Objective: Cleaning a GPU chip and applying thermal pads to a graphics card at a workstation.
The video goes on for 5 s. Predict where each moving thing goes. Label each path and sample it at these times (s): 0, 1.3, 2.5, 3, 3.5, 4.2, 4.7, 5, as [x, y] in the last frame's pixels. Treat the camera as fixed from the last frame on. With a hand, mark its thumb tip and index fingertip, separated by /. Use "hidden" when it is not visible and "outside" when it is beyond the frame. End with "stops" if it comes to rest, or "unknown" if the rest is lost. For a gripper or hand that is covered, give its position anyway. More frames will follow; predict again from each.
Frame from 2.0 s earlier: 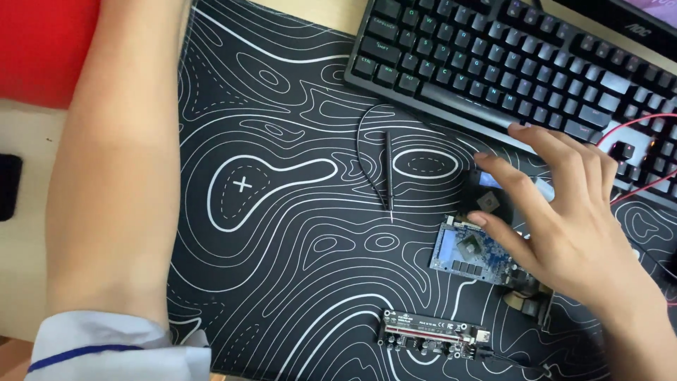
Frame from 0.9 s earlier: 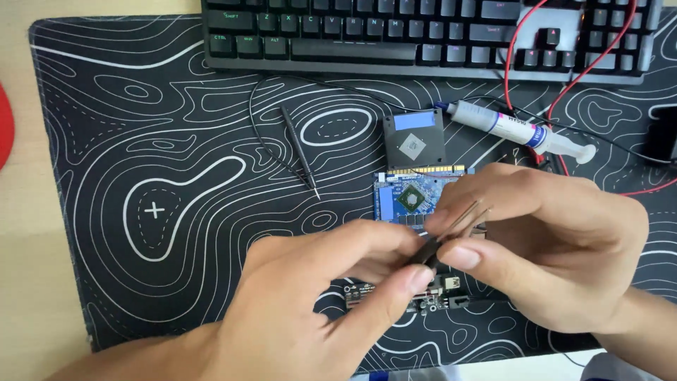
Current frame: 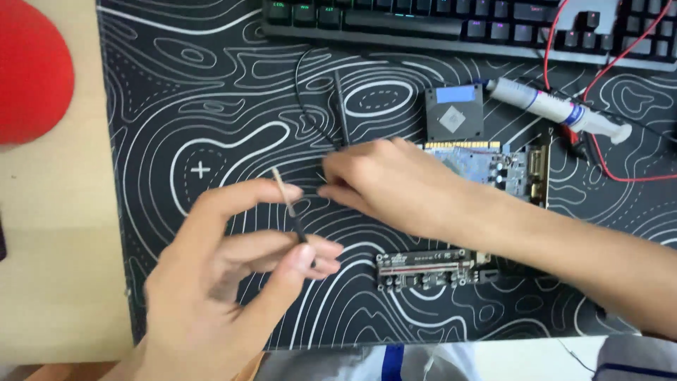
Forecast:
blue graphics card: [487, 171] [489, 161] [475, 169] [467, 176] [482, 176] stops
black heatsink with blue thermal pad: [454, 114] [454, 114] [454, 114] [454, 114] [470, 91] [486, 80] [484, 98] [481, 98]
thermal paste syringe: [555, 109] [555, 109] [555, 109] [555, 109] [555, 109] [562, 78] [625, 112] [628, 111]
thin black precision screwdriver: [295, 220] hidden [504, 157] [487, 158] [517, 158] [608, 79] [646, 78] [633, 86]
left hand: [302, 248]/[290, 194] [476, 176]/[446, 158] [451, 188]/[432, 132] [440, 201]/[426, 133] [459, 192]/[432, 122] [452, 150]/[438, 97] [457, 128]/[480, 53] [460, 138]/[462, 70]
right hand: [322, 197]/[345, 192] [553, 169]/[542, 157] [521, 174]/[515, 158] [504, 168]/[492, 149] [541, 170]/[525, 156] [585, 126]/[596, 87] [624, 125]/[637, 100] unknown

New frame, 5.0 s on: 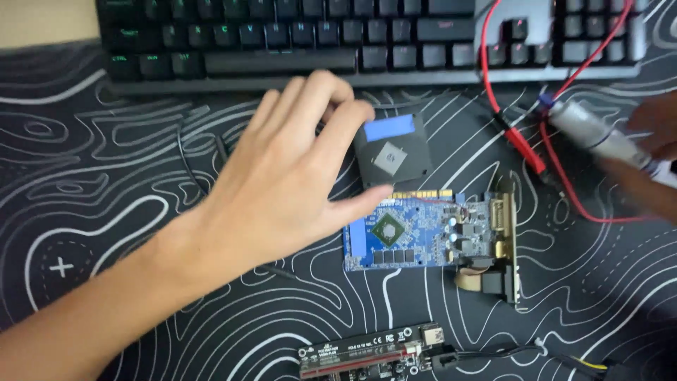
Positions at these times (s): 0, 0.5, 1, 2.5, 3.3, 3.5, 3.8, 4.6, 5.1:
blue graphics card: [427, 233] [427, 233] [427, 233] [430, 233] [422, 245] [424, 244] [426, 248] stops
thermal paste syringe: [600, 121] [607, 137] stops
black multimeter probe: [223, 150] [223, 150] [161, 170] [123, 167] stops
thin black precision screwdriver: [596, 94] [515, 166] [491, 160] [511, 153] [535, 213] [473, 218] [479, 216] [484, 224] [488, 241]
left hand: [384, 194]/[364, 119] [305, 256]/[271, 190] [160, 227]/[182, 183] [379, 280]/[349, 199] [379, 291]/[348, 220] [399, 310]/[392, 241] [412, 314]/[409, 220] [412, 307]/[406, 219] [411, 308]/[411, 217]

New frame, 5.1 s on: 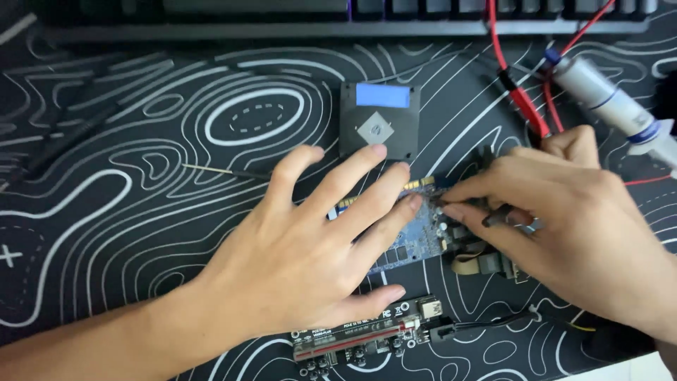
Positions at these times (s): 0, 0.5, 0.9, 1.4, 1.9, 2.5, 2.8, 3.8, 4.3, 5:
thin black precision screwdriver: [491, 218] [512, 216] [505, 215] [503, 215] [510, 210] [518, 214] [516, 211] [505, 197] [491, 188] [481, 164]
left hand: [409, 293]/[409, 195] [403, 288]/[407, 198] [399, 282]/[411, 200] [397, 281]/[411, 202] [394, 281]/[410, 205] [394, 279]/[410, 200] [394, 278]/[410, 199] [394, 286]/[417, 204] stops
right hand: [453, 213]/[449, 205] [455, 214]/[453, 207] [456, 213]/[451, 203] [456, 210]/[451, 201] [460, 213]/[454, 200] [466, 212]/[459, 203] [465, 211]/[459, 200] [456, 215]/[445, 205] [450, 206]/[445, 205] [448, 208]/[468, 217]

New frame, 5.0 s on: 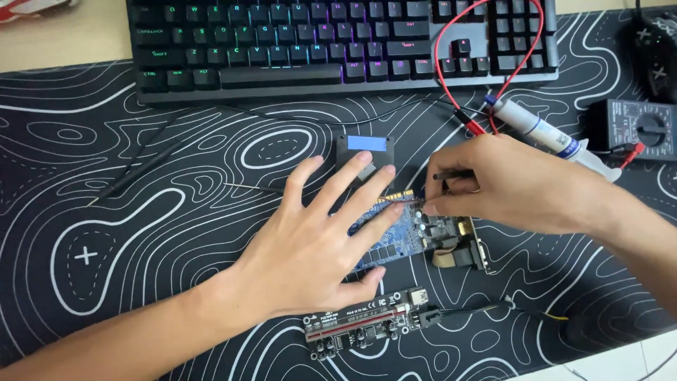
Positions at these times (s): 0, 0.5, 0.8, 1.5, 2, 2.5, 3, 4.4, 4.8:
blue graphics card: [407, 231] [406, 232] [423, 230] [418, 225] [411, 225] [417, 217] [416, 214] [418, 227] [416, 221]
thin black precision screwdriver: [446, 176] [449, 176] [471, 178] [490, 203] [475, 202] [475, 203] [461, 210] [464, 217] [466, 216]
left hand: [385, 268]/[397, 206] [384, 272]/[396, 207] [409, 237]/[409, 209] [416, 211]/[417, 207] [397, 187]/[407, 199] [398, 172]/[401, 194] [404, 173]/[397, 194] [402, 192]/[399, 212] [395, 186]/[401, 209]
right hand: [426, 211]/[442, 217] [425, 213]/[447, 206] [447, 191]/[441, 199] [469, 218]/[458, 217] [461, 214]/[450, 208] [457, 210]/[445, 207] [454, 214]/[439, 209] [444, 214]/[429, 211] [445, 212]/[431, 208]

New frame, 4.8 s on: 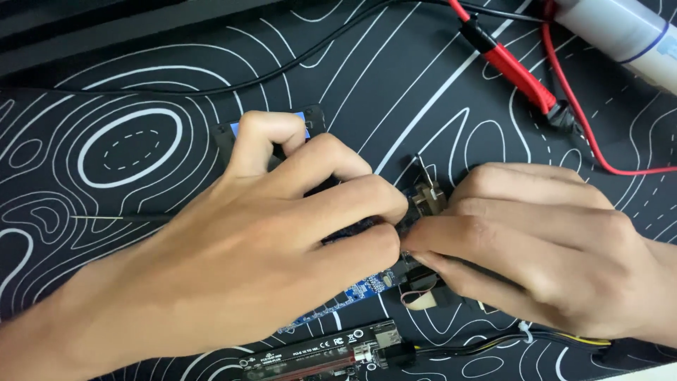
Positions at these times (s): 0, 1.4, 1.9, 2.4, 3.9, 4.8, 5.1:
blue graphics card: [376, 279] [383, 239] [375, 257] [361, 265] [342, 265] [341, 272] [342, 272]
thin black precision screwdriver: [471, 267] hidden hidden hidden [432, 267] [431, 260] [436, 255]
left hand: [342, 207]/[351, 252] [336, 223]/[345, 244] [332, 220]/[336, 250] [326, 202]/[325, 246] [331, 197]/[321, 247] [330, 196]/[326, 242] [334, 196]/[329, 239]

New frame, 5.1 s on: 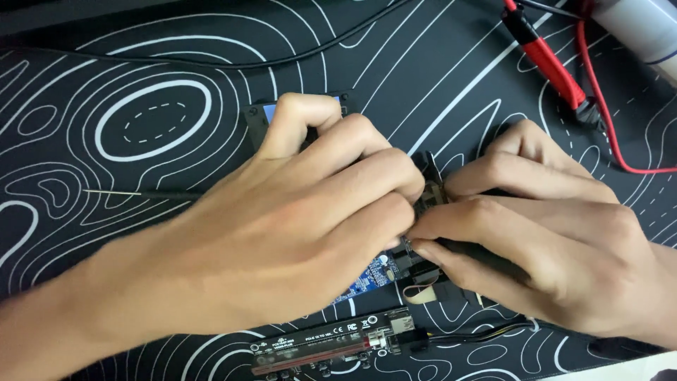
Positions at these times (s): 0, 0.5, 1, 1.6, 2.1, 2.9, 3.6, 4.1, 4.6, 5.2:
blue graphics card: [379, 265] [372, 270] [359, 279] [360, 299] [393, 288] [413, 280] [420, 282] [411, 283] [414, 280] [428, 281]
black heatsink with blue thermal pad: [301, 127] [301, 127] [301, 127] [225, 171] [191, 140] stops
thin black precision screwdriver: [465, 251] [463, 255] [466, 225] [469, 187] [478, 192] [482, 189] [491, 190] stops
left hand: [373, 187]/[363, 231] [368, 193]/[355, 241] [366, 206]/[350, 235] [396, 289]/[386, 289] [376, 290]/[354, 272] [389, 313]/[347, 300] [406, 331]/[349, 316] [389, 310]/[325, 319] [392, 315]/[330, 321] [390, 312]/[347, 311]
right hand: [416, 246]/[423, 226] [414, 248]/[424, 231] [453, 274]/[432, 243] [403, 312]/[419, 202] [408, 315]/[420, 200] [411, 300]/[417, 203] [414, 304]/[423, 201] stops

